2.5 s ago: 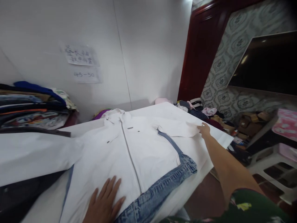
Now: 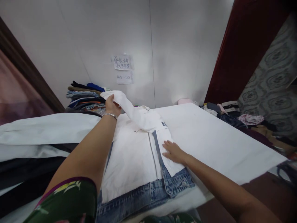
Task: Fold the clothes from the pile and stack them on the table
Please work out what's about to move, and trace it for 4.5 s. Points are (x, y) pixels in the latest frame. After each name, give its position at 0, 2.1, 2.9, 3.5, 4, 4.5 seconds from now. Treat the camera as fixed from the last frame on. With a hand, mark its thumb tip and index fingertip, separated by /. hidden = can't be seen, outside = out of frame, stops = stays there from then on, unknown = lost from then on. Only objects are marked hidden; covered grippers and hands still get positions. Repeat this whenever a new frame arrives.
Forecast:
left hand: (114, 95)/(118, 94) (169, 180)/(177, 177) (163, 207)/(173, 177) (174, 193)/(173, 171) (184, 218)/(182, 179) (162, 181)/(164, 163)
right hand: (163, 154)/(162, 145) (168, 134)/(165, 131) (165, 138)/(165, 130) (168, 136)/(167, 131) (181, 163)/(177, 160) (170, 162)/(168, 157)

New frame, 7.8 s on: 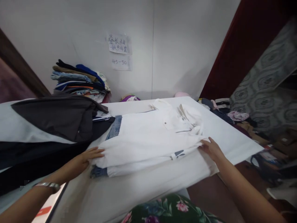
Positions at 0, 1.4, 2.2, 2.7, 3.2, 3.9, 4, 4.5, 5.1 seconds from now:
left hand: (90, 159)/(103, 154) (129, 142)/(128, 137) (133, 128)/(130, 124) stops

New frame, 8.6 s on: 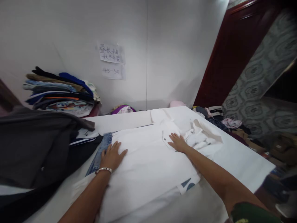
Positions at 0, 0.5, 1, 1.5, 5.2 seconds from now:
left hand: (125, 150)/(120, 144) (126, 152)/(121, 145) (101, 144)/(104, 143) (100, 184)/(98, 174) (97, 204)/(108, 192)
right hand: (169, 142)/(169, 135) (156, 165)/(153, 154) (158, 167)/(154, 157) (158, 166)/(155, 156) (206, 147)/(203, 142)

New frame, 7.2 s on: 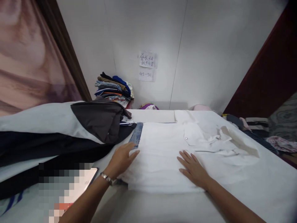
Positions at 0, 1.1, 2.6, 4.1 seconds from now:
white jacket with blue denim hem: (173, 152) (174, 147) (174, 159) (182, 159)
left hand: (138, 150)/(137, 145) (145, 125)/(146, 122) (141, 153)/(147, 154) (187, 162)/(210, 160)
right hand: (181, 170)/(177, 158) (192, 114)/(192, 114) (234, 156)/(229, 150) (222, 186)/(227, 197)

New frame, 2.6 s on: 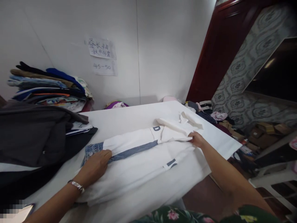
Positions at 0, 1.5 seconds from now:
left hand: (104, 162)/(112, 160) (152, 153)/(169, 144)
right hand: (188, 135)/(185, 131) (178, 162)/(181, 169)

